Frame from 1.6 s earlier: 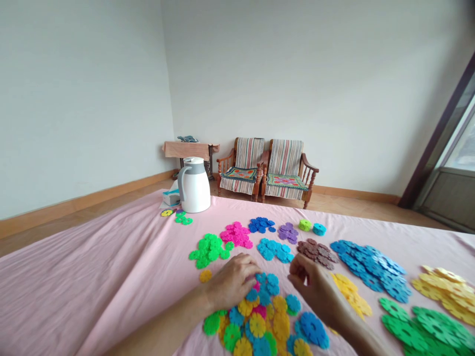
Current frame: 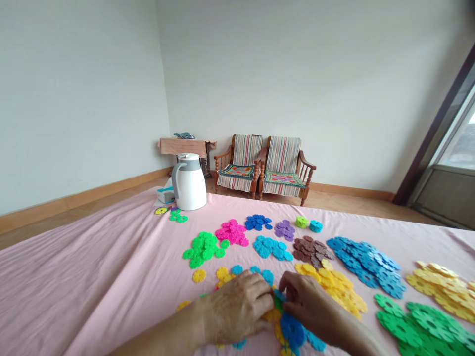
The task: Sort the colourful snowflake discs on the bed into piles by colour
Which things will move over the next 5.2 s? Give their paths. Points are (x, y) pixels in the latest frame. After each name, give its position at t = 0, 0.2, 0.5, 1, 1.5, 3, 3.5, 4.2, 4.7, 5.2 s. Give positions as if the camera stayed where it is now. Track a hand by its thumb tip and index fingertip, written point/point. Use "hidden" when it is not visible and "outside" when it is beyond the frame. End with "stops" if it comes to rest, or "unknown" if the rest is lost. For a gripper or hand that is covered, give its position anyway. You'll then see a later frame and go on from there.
small light blue disc: (267, 276) (267, 276) (267, 276) (267, 271) (272, 264) hidden hidden hidden hidden hidden
left hand: (275, 333)/(271, 311) (258, 289)/(257, 288) (260, 287)/(258, 287) (260, 288)/(258, 288) (260, 289)/(259, 287) (256, 291)/(258, 287) (257, 291)/(259, 287) (256, 291)/(257, 287) (255, 290)/(255, 286) (253, 287)/(254, 283)
right hand: (293, 306)/(282, 297) (285, 291)/(277, 286) (276, 279)/(264, 271) (272, 276)/(267, 270) (276, 268)/(280, 272) (276, 287)/(274, 287) (286, 305)/(277, 293) (271, 275)/(263, 273) (264, 277)/(258, 279) (263, 276)/(257, 277)

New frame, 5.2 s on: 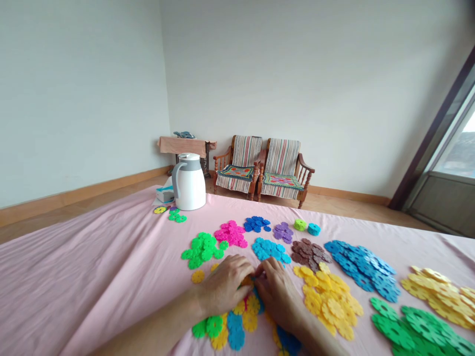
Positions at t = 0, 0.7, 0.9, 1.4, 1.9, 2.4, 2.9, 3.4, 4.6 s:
mixed pile of snowflake discs: (246, 313) (246, 311) (246, 310) (244, 303) (244, 301) (241, 289) stops
large dark blue disc: (287, 338) (287, 338) (287, 338) (287, 338) (287, 338) (252, 292) (264, 297) (266, 299) (337, 258)
left hand: (251, 289)/(253, 285) outside/(265, 303) outside/(265, 301) (259, 295)/(267, 271) (217, 355)/(237, 293) (244, 306)/(252, 267) (243, 299)/(250, 282) stops
right hand: (261, 278)/(256, 279) (266, 272)/(261, 272) (265, 272)/(261, 272) (274, 264)/(267, 265) unknown

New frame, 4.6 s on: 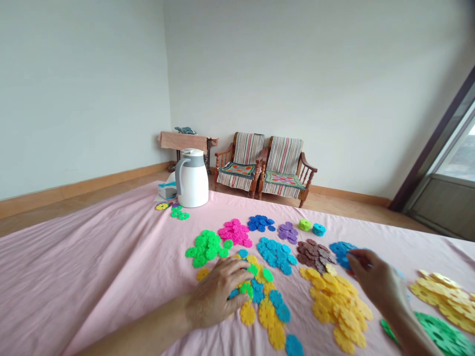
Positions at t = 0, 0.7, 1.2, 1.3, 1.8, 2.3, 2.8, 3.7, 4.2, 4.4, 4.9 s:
small green disc: (246, 290) (246, 290) (247, 302) (246, 300) (250, 292) (207, 246) hidden hidden hidden hidden hidden
left hand: (250, 300)/(258, 282) (252, 305)/(260, 290) (252, 313)/(265, 299) (254, 309)/(264, 296) (256, 300)/(250, 296) (211, 242)/(213, 243) (227, 253)/(234, 249) (225, 258)/(234, 254) (215, 253)/(226, 253) (219, 258)/(229, 258) (237, 281)/(241, 276)
right hand: (346, 255)/(348, 256) (271, 281)/(263, 273) (270, 286)/(270, 284) (272, 288)/(274, 286) (261, 297)/(263, 299) (277, 276)/(274, 274) (278, 276)/(274, 276) (277, 280)/(271, 277) stops

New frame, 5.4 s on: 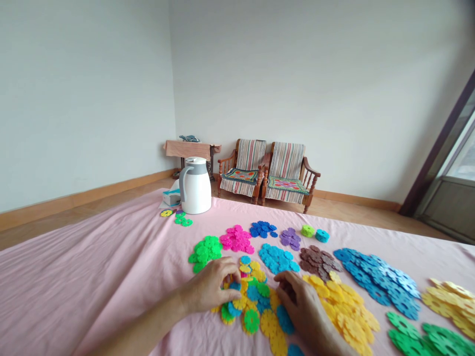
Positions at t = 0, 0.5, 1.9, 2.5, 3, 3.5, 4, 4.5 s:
small light blue disc: (245, 260) (245, 260) (255, 250) hidden hidden hidden hidden hidden
left hand: (237, 298)/(240, 287) (236, 264)/(237, 274) (253, 246)/(254, 255) (245, 266)/(256, 266) (245, 265)/(247, 271) (259, 253)/(262, 257) (247, 268)/(258, 267) (251, 264)/(256, 263)
right hand: (279, 288)/(273, 285) (283, 285)/(277, 286) (288, 284)/(282, 290) (288, 286)/(282, 291) (288, 287)/(282, 290) stops

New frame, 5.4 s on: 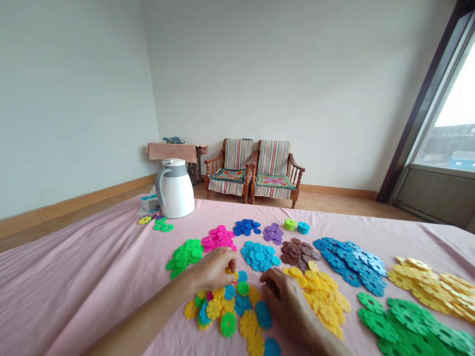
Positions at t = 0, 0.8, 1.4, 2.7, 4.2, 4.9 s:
small light blue disc: (242, 276) (246, 266) hidden hidden hidden hidden
medium blue disc: (263, 314) (263, 314) (263, 314) (263, 311) (268, 293) hidden
left hand: (230, 275)/(235, 274) (243, 266)/(248, 265) (241, 296)/(243, 294) (244, 260)/(249, 252) (241, 285)/(253, 285) (242, 280)/(252, 286)
right hand: (267, 286)/(262, 288) (268, 287)/(262, 288) (267, 287)/(262, 287) (273, 322)/(270, 309) (274, 298)/(272, 293) (254, 302)/(249, 299)

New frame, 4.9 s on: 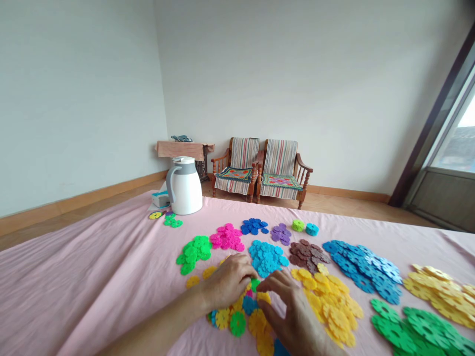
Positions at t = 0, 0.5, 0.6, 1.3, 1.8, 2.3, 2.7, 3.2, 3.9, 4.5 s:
medium blue disc: (250, 306) (251, 311) (252, 312) (255, 308) (257, 313) hidden hidden hidden hidden hidden
small light blue disc: hidden hidden hidden hidden hidden hidden (235, 286) (236, 286) (256, 249) hidden
left hand: (250, 278)/(260, 284) (248, 278)/(260, 283) (248, 278)/(260, 283) (248, 277)/(260, 282) (248, 277)/(260, 283) (249, 278)/(260, 282) (239, 273)/(245, 277) (232, 293)/(240, 286) (252, 259)/(258, 247) (237, 269)/(245, 273)
right hand: (263, 300)/(258, 297) (251, 323)/(247, 312) (253, 324)/(249, 312) (267, 293)/(265, 298) (265, 321)/(259, 311) (279, 274)/(279, 272) (274, 286)/(271, 294) (274, 289)/(270, 296) (275, 286)/(272, 294) (266, 295)/(251, 286)

